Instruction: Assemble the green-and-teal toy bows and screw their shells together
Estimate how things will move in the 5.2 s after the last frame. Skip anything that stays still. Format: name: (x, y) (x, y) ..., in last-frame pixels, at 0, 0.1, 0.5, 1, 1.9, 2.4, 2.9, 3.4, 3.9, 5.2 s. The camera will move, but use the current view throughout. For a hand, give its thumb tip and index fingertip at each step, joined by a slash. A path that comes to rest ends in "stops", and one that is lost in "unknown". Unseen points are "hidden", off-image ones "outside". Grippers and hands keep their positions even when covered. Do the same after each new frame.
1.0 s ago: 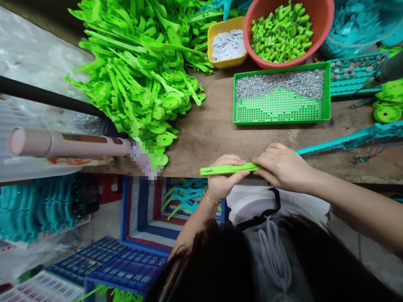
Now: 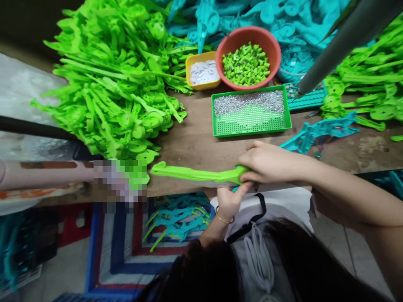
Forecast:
teal bow shell with wiring: (305, 138) (294, 142) (260, 159) (264, 160) (266, 159) (265, 161) (290, 153) (279, 152) (271, 150) (273, 156)
green bow limb with clear blade: (200, 174) (191, 168) (192, 169) (199, 166) (205, 159) stops
green bow limb with round end: (348, 105) (348, 105) (348, 105) (348, 105) (348, 105) (348, 105) (348, 105) (386, 98) (348, 142) (364, 137)
left hand: (250, 181)/(245, 178) (239, 181)/(237, 181) (208, 184)/(207, 189) (251, 172)/(255, 166) (258, 162)/(259, 162) (260, 167)/(261, 162) (334, 115)/(332, 118) (360, 107)/(372, 107) (319, 162)/(320, 158) (367, 150)/(345, 152)
right hand: (239, 177)/(242, 172) (240, 177)/(237, 167) (358, 147)/(356, 139) (344, 170)/(347, 170) (402, 119)/(398, 128) outside outside/(372, 230) (350, 171)/(344, 170) (344, 167)/(339, 168) (354, 157)/(358, 148)

